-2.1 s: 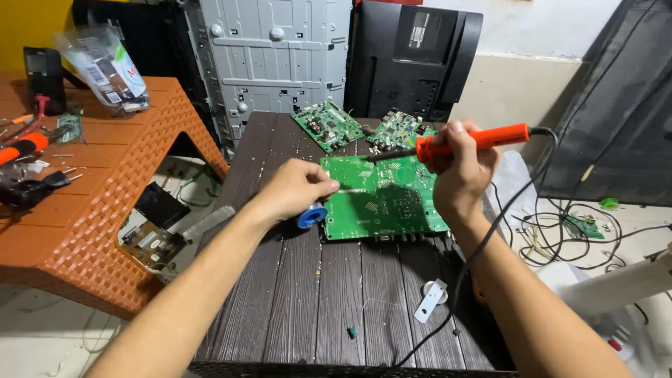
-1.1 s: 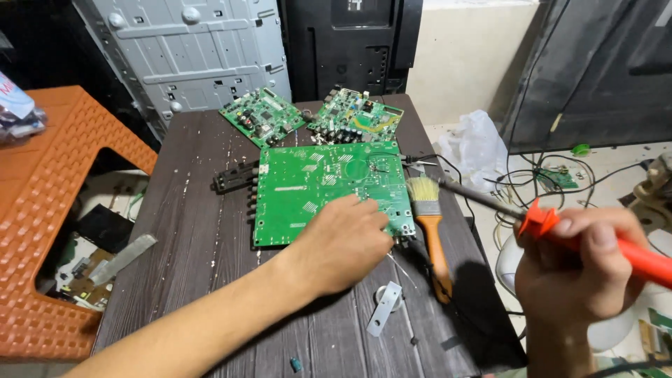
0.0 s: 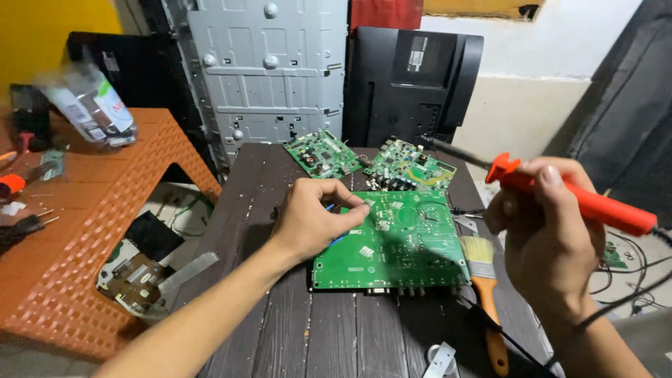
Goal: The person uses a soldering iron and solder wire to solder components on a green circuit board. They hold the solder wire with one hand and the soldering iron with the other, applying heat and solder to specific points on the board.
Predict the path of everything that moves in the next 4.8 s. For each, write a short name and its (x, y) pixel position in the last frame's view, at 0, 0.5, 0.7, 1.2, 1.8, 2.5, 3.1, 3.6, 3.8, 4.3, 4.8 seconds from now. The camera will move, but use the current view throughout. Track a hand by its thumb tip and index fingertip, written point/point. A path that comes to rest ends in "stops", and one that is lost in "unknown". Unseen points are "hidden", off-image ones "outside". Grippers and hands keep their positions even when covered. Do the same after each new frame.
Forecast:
orange soldering iron: (536, 185) (398, 165) (390, 168) (394, 171) (407, 163) (451, 188) (431, 190) stops
blue spool of solder wire: (334, 223) (312, 214) (315, 217) (312, 218) (311, 208) hidden hidden hidden hidden hidden hidden
tiny black electronic component: hidden (348, 191) (350, 195) (352, 198) (353, 200) (346, 217) stops
left hand: (368, 208)/(361, 212) (344, 195)/(346, 190) (347, 204)/(349, 192) (352, 206)/(348, 196) (351, 204)/(351, 196) (342, 218)/(343, 213) stops
right hand: (549, 173)/(528, 178) (370, 190)/(388, 165) (360, 200)/(380, 170) (361, 202)/(386, 172) (381, 184)/(402, 160) (459, 168)/(450, 183) (437, 171)/(427, 188) (433, 173)/(423, 189) (434, 174)/(423, 190) (432, 176)/(421, 193) (438, 175)/(426, 193)

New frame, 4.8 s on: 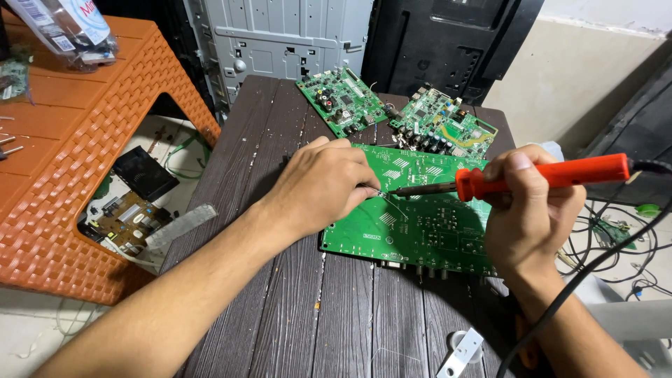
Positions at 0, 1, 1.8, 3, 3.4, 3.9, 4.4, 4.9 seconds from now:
orange soldering iron: (505, 181) (494, 182) (501, 182) (515, 180) (528, 176) (528, 173) (525, 175) (520, 174)
left hand: (374, 196)/(375, 189) (375, 197)/(375, 189) (376, 197)/(376, 188) (376, 199)/(377, 188) (375, 194)/(376, 187) (383, 171)/(362, 169) (361, 157)/(355, 158) (348, 146)/(340, 147)
right hand: (518, 159)/(494, 178) (505, 161)/(484, 180) (515, 161)/(493, 178) (532, 160)/(513, 179) (548, 159)/(520, 166) (556, 149)/(524, 168) (552, 149)/(514, 170) (547, 154)/(513, 171)

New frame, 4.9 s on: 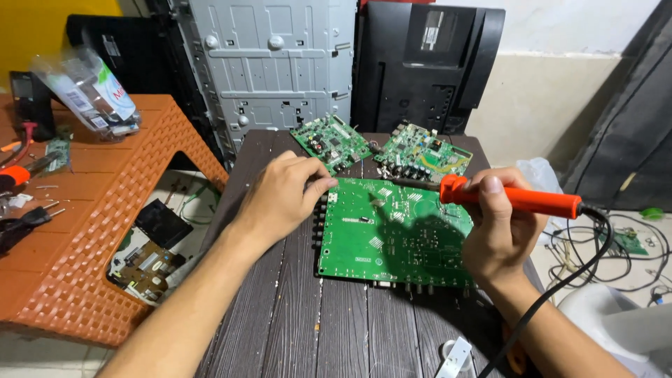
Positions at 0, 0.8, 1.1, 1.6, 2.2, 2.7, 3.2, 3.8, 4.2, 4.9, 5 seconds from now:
orange soldering iron: (478, 193) (439, 200) (427, 208) (427, 210) (415, 211) (403, 214) stops
left hand: (334, 182)/(328, 184) (329, 193)/(323, 190) (333, 193)/(326, 191) (333, 193)/(327, 191) (315, 189)/(308, 190) stops
right hand: (494, 175)/(473, 191) (440, 191)/(430, 192) (426, 198)/(414, 198) (425, 201)/(413, 201) (414, 206)/(408, 198) (399, 212)/(392, 201) stops

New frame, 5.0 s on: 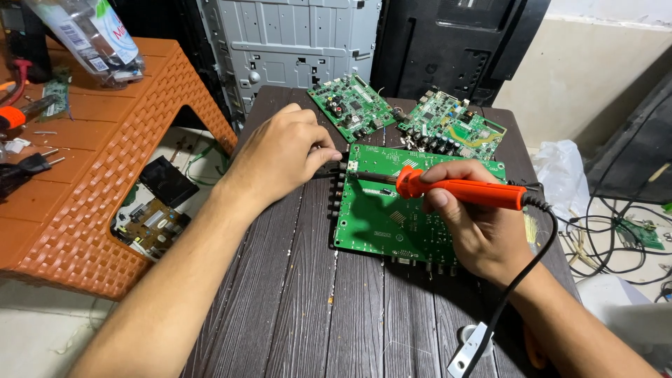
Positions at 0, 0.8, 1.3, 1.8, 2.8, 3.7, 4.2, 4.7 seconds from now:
left hand: (334, 155)/(326, 157) (335, 156)/(327, 158) (336, 156)/(327, 158) (339, 163)/(330, 165) (332, 138)/(324, 152) (332, 164)/(320, 169) stops

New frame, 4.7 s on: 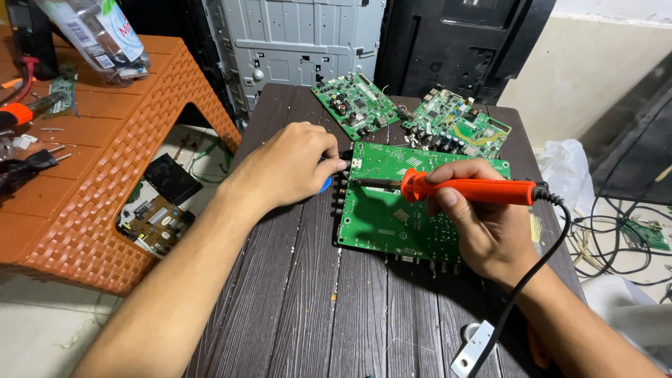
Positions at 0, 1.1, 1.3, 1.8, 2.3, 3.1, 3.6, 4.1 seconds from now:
orange soldering iron: (441, 188) (442, 189) (441, 188) (444, 187) (465, 177) (502, 156) (507, 152) (524, 157)
blue spool of solder wire: (324, 182) (329, 188) (331, 190) (321, 166) (311, 155) (309, 139) (318, 131) (322, 140)
left hand: (338, 161)/(326, 170) (343, 167)/(330, 175) (343, 169)/(330, 178) (330, 137)/(320, 148) (324, 117)/(308, 143) (292, 102)/(316, 127) (304, 101)/(327, 106) (329, 109)/(335, 115)
right hand: (439, 185)/(428, 174) (437, 188)/(426, 176) (438, 187)/(427, 177) (441, 184)/(430, 173) (471, 179)/(461, 167) (515, 151)/(506, 144) (522, 147)/(511, 136) (548, 140)/(522, 143)

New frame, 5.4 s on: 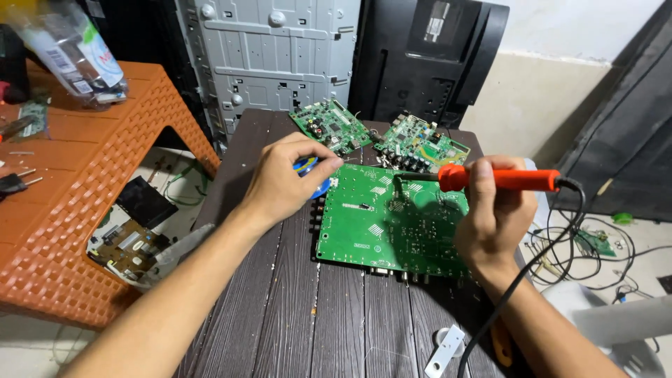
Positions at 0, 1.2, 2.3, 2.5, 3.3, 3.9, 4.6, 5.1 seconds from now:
orange soldering iron: (475, 178) (470, 195) (444, 179) (433, 178) (408, 188) (403, 189) stops
blue spool of solder wire: (313, 176) (325, 191) (312, 174) (312, 171) (307, 166) stops
left hand: (338, 161)/(336, 159) (345, 199)/(341, 187) (323, 175)/(324, 165) (323, 172)/(325, 164) (319, 169)/(317, 163) stops
right hand: (488, 159)/(473, 169) (485, 181)/(470, 185) (447, 175)/(438, 170) (432, 179)/(428, 167) (403, 192)/(400, 172) (400, 196)/(394, 176) stops

